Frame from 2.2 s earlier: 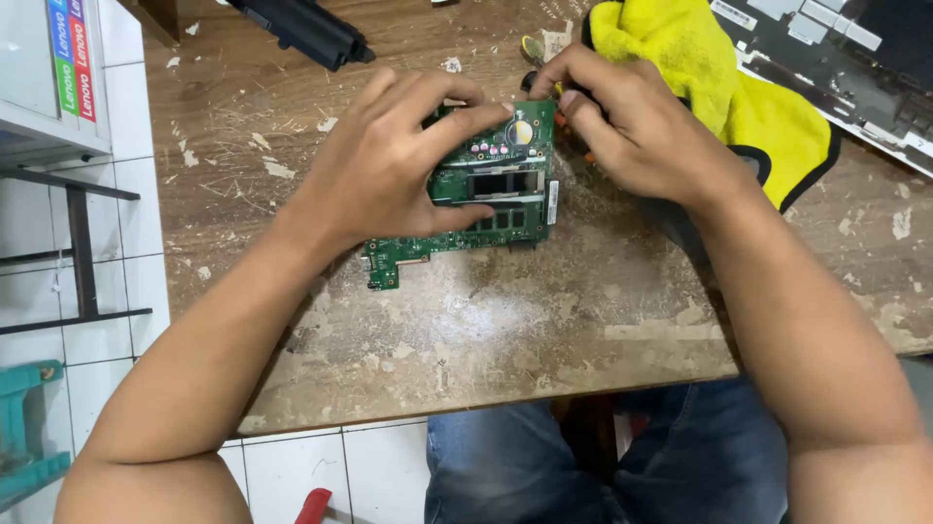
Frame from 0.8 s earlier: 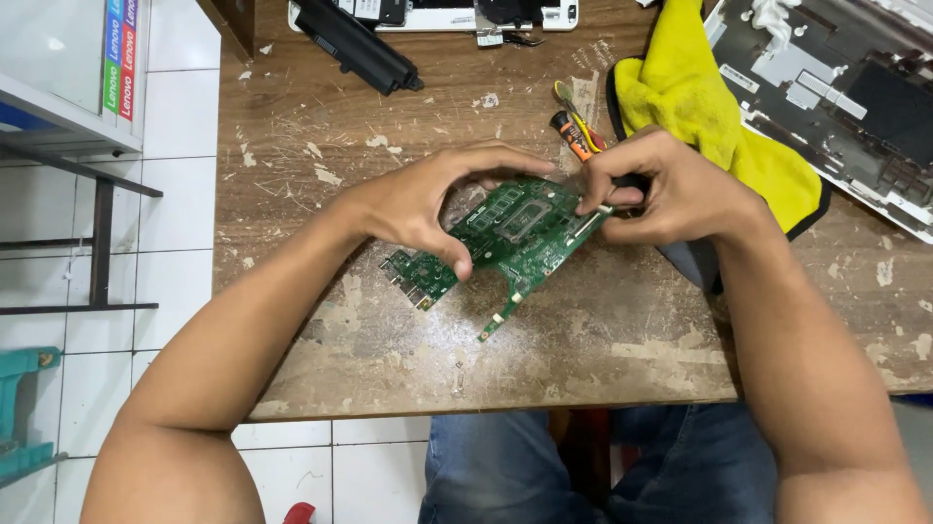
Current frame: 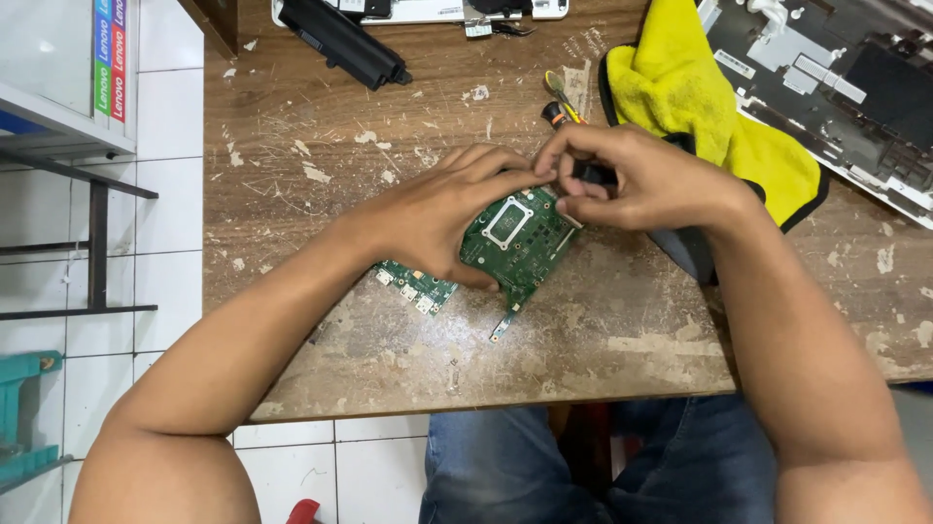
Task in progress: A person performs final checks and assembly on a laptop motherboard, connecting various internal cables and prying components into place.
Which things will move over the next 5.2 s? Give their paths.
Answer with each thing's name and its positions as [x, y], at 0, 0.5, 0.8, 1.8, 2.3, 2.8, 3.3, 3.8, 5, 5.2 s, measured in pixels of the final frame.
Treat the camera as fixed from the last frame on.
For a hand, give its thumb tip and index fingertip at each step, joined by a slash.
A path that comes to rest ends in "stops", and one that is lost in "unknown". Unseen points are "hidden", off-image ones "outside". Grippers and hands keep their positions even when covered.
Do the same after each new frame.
left hand: [493, 297]/[551, 176] [495, 187]/[510, 149] [494, 185]/[497, 153] [501, 237]/[527, 183] [503, 238]/[509, 222] [512, 237]/[517, 218] [512, 236]/[522, 213] [509, 238]/[522, 209] [537, 208]/[517, 187] [552, 212]/[518, 184]
right hand: [565, 210]/[536, 183] [560, 169]/[538, 164] [540, 177]/[525, 168] [529, 191]/[524, 169] [539, 174]/[529, 157] [547, 173]/[531, 145] [554, 167]/[543, 146] [542, 182]/[533, 167] [546, 173]/[541, 138] [545, 164]/[555, 136]

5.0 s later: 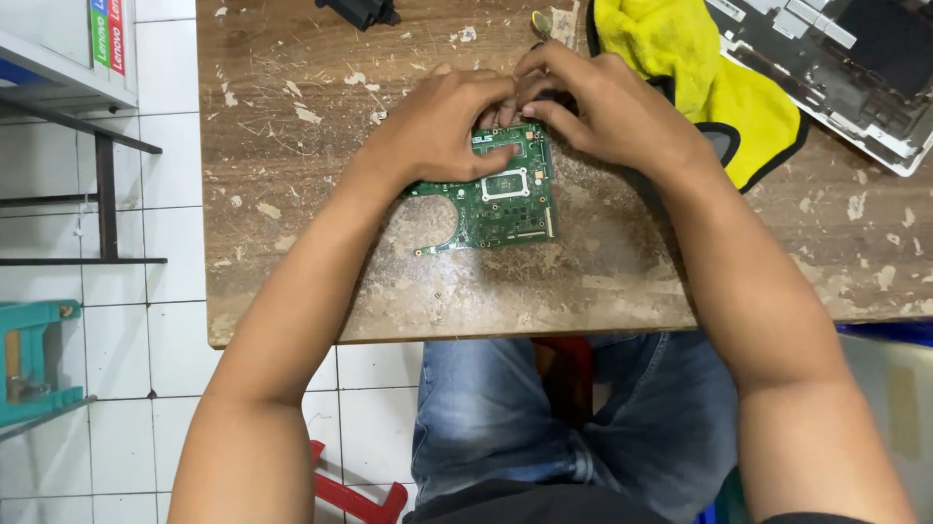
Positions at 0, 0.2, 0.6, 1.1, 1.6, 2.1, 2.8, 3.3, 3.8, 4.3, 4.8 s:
left hand: [520, 153]/[501, 132] [535, 157]/[503, 129] [522, 158]/[501, 136] [527, 147]/[491, 144] [529, 153]/[492, 141] [525, 149]/[488, 143] [524, 146]/[490, 144] [530, 152]/[478, 139] [533, 131]/[483, 127] stops
right hand: [526, 114]/[522, 78] [526, 105]/[534, 76] [518, 126]/[536, 106] [542, 155]/[564, 143] [543, 163]/[554, 144] [536, 159]/[550, 139] [526, 171]/[549, 162] [522, 187]/[532, 169] [512, 175]/[521, 164] [514, 189]/[524, 175] [530, 174]/[549, 164]

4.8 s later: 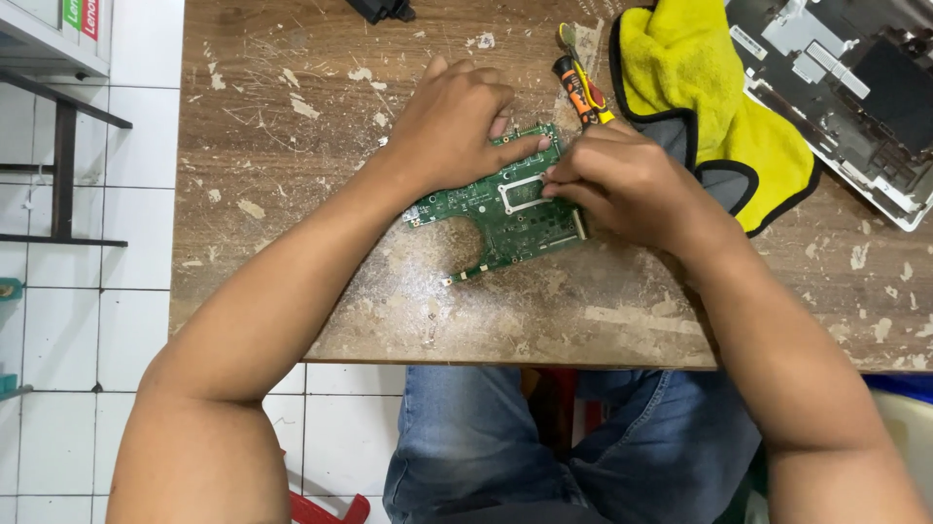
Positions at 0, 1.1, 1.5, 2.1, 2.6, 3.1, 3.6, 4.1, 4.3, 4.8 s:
green laptop motherboard: [481, 196] [483, 199] [482, 199] [484, 197] [481, 197] [486, 171] [489, 178] [490, 178] [489, 177] [494, 170]
left hand: [550, 149]/[497, 142] [549, 154]/[499, 146] [545, 154]/[497, 147] [549, 152]/[500, 147] [545, 147]/[500, 141] [556, 113]/[502, 123] [557, 103]/[506, 119] [557, 100]/[508, 114] [557, 103]/[510, 115] [428, 516]/[461, 490]
right hand: [542, 195]/[564, 187] [518, 211]/[532, 209] [531, 193]/[553, 188] [531, 200]/[532, 195] [528, 201]/[518, 171] [532, 174]/[546, 159] [522, 181]/[522, 164] [533, 180]/[526, 166] [540, 172]/[536, 165] [537, 184]/[535, 180]

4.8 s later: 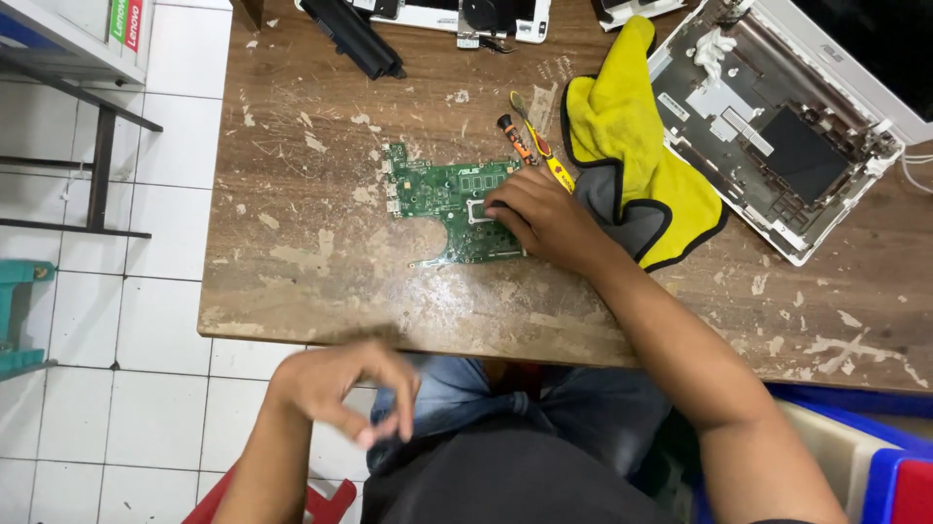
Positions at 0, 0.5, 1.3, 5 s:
left hand: [375, 447]/[406, 438] [373, 501]/[365, 514] outside [322, 512]/outside

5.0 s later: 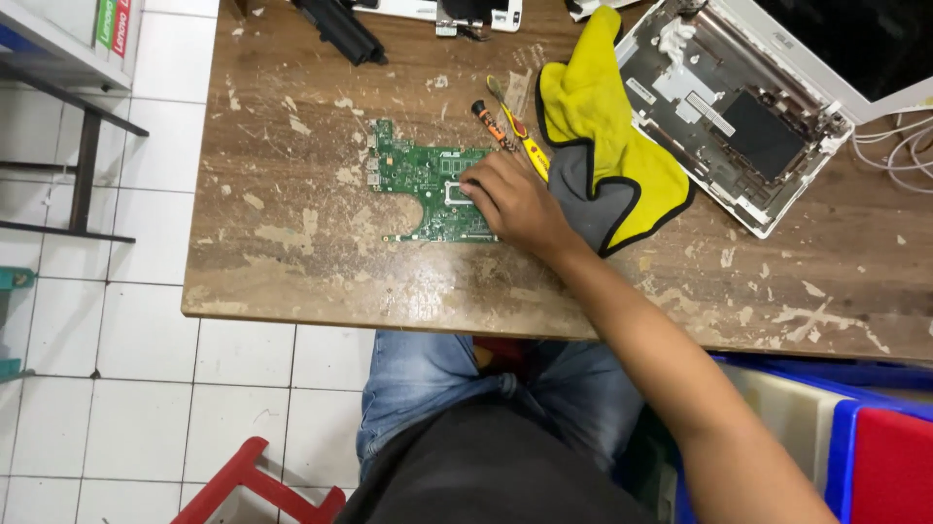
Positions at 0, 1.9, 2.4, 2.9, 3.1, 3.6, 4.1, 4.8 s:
left hand: [305, 510]/outside [465, 193]/[469, 178] [464, 187]/[466, 172] [463, 185]/[467, 170] [462, 194]/[466, 172] [457, 201]/[450, 186] [453, 184]/[454, 171] [450, 185]/[448, 181]

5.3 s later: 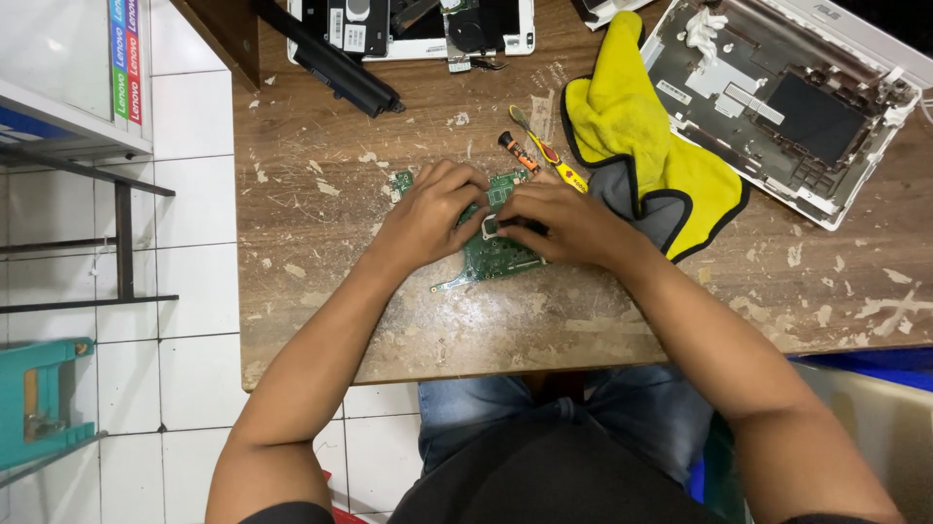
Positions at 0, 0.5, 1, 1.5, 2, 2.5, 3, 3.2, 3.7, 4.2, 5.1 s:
left hand: [485, 215]/[479, 214] [486, 211]/[480, 212] [484, 209]/[478, 208] [485, 205]/[481, 201] [478, 197]/[481, 191] [484, 209]/[484, 195] [487, 211]/[485, 208] [487, 211]/[483, 207] [487, 206]/[476, 205] [485, 213]/[480, 205] [467, 200]/[458, 153]
right hand: [501, 233]/[500, 226] [502, 221]/[500, 219] [503, 211]/[506, 205] [516, 190]/[517, 179] [520, 191]/[524, 182] [523, 184]/[529, 171] [524, 199]/[529, 198] [523, 216]/[532, 211] [519, 201]/[527, 198] [519, 198]/[525, 194] [530, 177]/[533, 170]

